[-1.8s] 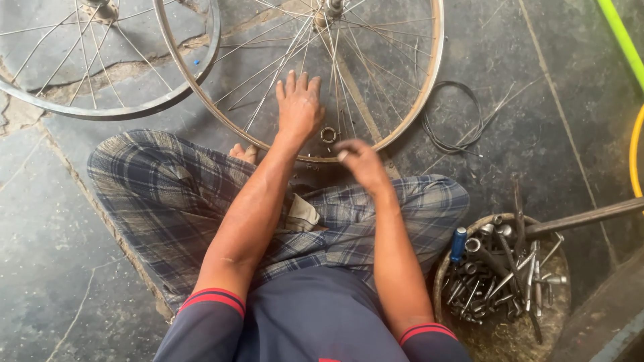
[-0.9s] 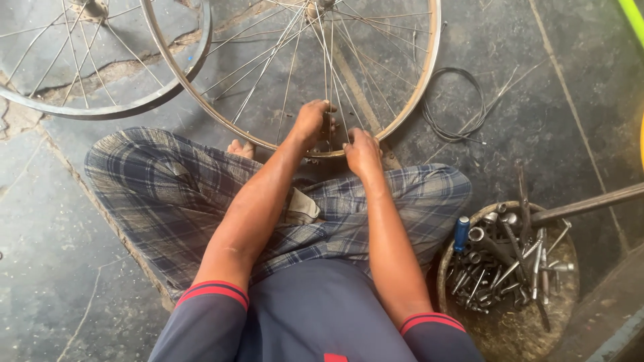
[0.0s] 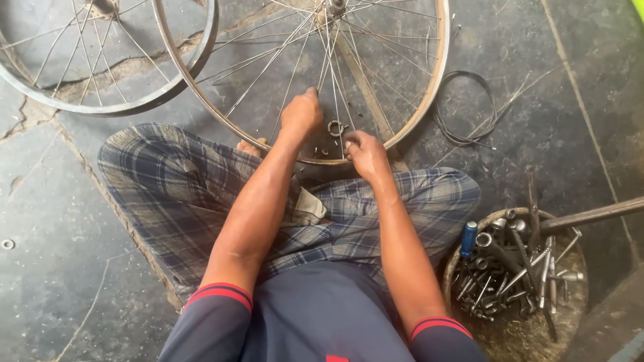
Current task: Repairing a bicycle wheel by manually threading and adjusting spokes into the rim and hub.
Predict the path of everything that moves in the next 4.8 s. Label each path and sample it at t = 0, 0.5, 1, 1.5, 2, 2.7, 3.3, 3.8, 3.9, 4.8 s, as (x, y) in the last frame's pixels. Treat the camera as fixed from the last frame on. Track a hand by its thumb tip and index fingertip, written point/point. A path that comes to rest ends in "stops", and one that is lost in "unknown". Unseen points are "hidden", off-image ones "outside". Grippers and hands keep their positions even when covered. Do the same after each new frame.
ring-shaped metal spoke wrench: (335, 129) (336, 128) (335, 136) (347, 142) (346, 145) (345, 146) (346, 148) (344, 146) stops
right hand: (347, 145)/(345, 141) (334, 134)/(336, 113) (332, 136)/(339, 116) (343, 135)/(348, 129) (343, 138)/(341, 136) (344, 138)/(341, 137) (342, 135)/(343, 137) (338, 140)/(341, 140) (340, 140)/(339, 142) (335, 142)/(331, 130)

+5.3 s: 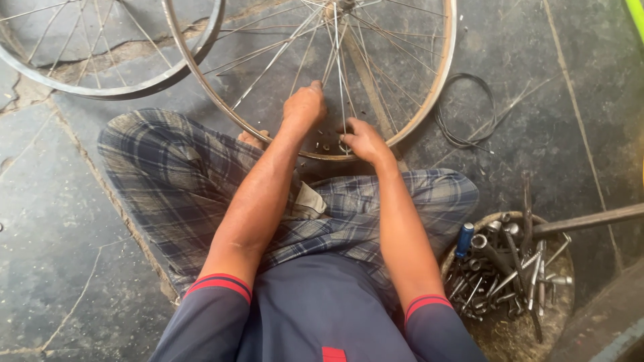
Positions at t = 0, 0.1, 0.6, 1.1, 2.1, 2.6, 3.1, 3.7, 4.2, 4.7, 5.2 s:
ring-shaped metal spoke wrench: (344, 146) (344, 145) (345, 143) (347, 140) hidden hidden (339, 148) (328, 147) (336, 147) stops
right hand: (342, 135)/(343, 127) (339, 137)/(335, 129) (343, 134)/(350, 122) (335, 145)/(347, 133) (339, 144)/(349, 139) (339, 143)/(351, 135) (346, 144)/(334, 139) (326, 143)/(340, 129) (341, 141)/(335, 137) (336, 142)/(331, 137) (345, 139)/(334, 133)

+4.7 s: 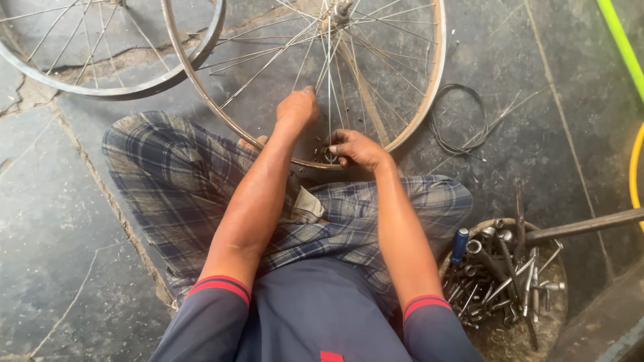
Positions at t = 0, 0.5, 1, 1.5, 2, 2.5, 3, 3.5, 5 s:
large rusty spoked bicycle wheel: (322, 23) (322, 25) (322, 26) (321, 27) (319, 24) (321, 27) (322, 28) (320, 30) (312, 37)
ring-shaped metal spoke wrench: (331, 154) (332, 152) (333, 153) (334, 155) (334, 156) (338, 157) hidden hidden (343, 138)
left hand: (307, 99)/(309, 95) (308, 103)/(309, 96) (308, 104)/(310, 97) (309, 101)/(310, 95) (310, 103)/(310, 98) (309, 104)/(309, 97) (310, 106)/(311, 97) (311, 104)/(310, 97) (311, 174)/(306, 175)
right hand: (330, 149)/(325, 144) (338, 146)/(327, 141) (321, 150)/(334, 140) (323, 146)/(334, 139) (330, 150)/(325, 141) (336, 150)/(330, 134) (322, 153)/(333, 140) (325, 151)/(336, 143) (349, 133)/(348, 127)

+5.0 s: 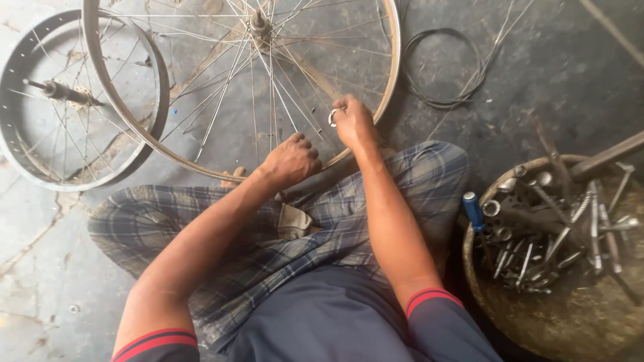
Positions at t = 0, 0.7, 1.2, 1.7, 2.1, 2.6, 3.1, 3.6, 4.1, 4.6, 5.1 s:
large rusty spoked bicycle wheel: (252, 38) (255, 32) (258, 23) (252, 15) (252, 17) (245, 12) (243, 13) (247, 14) stops
ring-shaped metal spoke wrench: (334, 118) (333, 114) (332, 116) (332, 117) (331, 118) (327, 118) (327, 124) (329, 127) (331, 128) (331, 134) (333, 133)
left hand: (311, 167)/(307, 169) (319, 161)/(317, 161) (323, 162)/(320, 159) (327, 139)/(315, 140) (324, 147)/(312, 145) (323, 150)/(314, 153) (319, 150)/(314, 152) (318, 150)/(314, 150) (320, 151)/(316, 151) (322, 151)/(317, 154) (324, 148)/(320, 149)
right hand: (337, 110)/(337, 105) (335, 107)/(335, 100) (325, 119)/(327, 121) (327, 120)/(330, 117) (327, 117)/(333, 116) (323, 117)/(328, 114) (322, 117)/(328, 115) (322, 118)/(328, 117) (323, 119)/(330, 118) (318, 117)/(331, 121) (318, 119)/(331, 122)

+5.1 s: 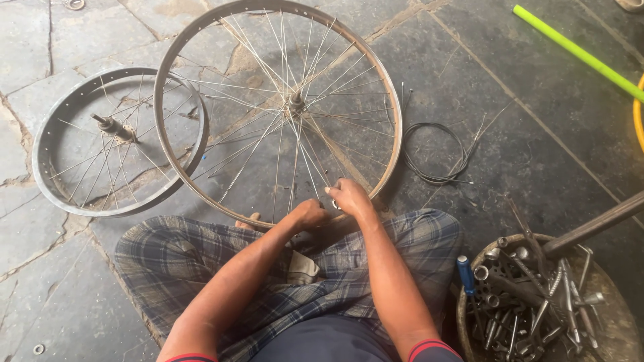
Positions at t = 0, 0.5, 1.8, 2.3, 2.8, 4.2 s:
ring-shaped metal spoke wrench: (337, 203) (337, 203) (335, 196) (335, 197) (340, 187) hidden
left hand: (327, 216)/(323, 217) (328, 215)/(317, 214) (326, 216)/(322, 219) (327, 214)/(323, 217) (325, 236)/(318, 236) (334, 214)/(334, 209)
right hand: (326, 189)/(336, 194) (327, 189)/(337, 193) (337, 190)/(334, 188) (335, 188)/(335, 188) (342, 181)/(338, 181) (345, 212)/(349, 211)

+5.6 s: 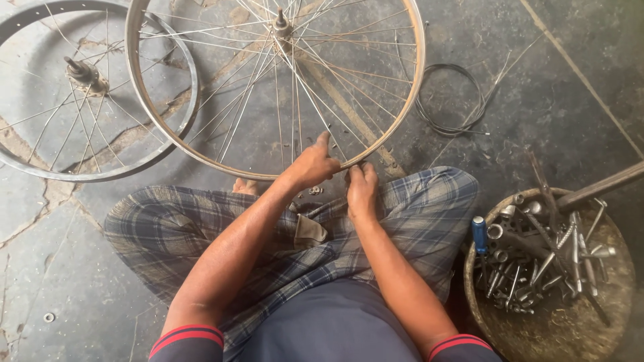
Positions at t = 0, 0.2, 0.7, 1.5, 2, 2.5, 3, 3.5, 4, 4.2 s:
left hand: (337, 163)/(325, 130) (334, 161)/(321, 128) (335, 162)/(323, 128) (333, 161)/(319, 127) (331, 162)/(318, 128) (332, 163)/(317, 129) (336, 163)/(319, 127) (333, 163)/(318, 129) (341, 154)/(336, 145) (345, 208)/(341, 197)

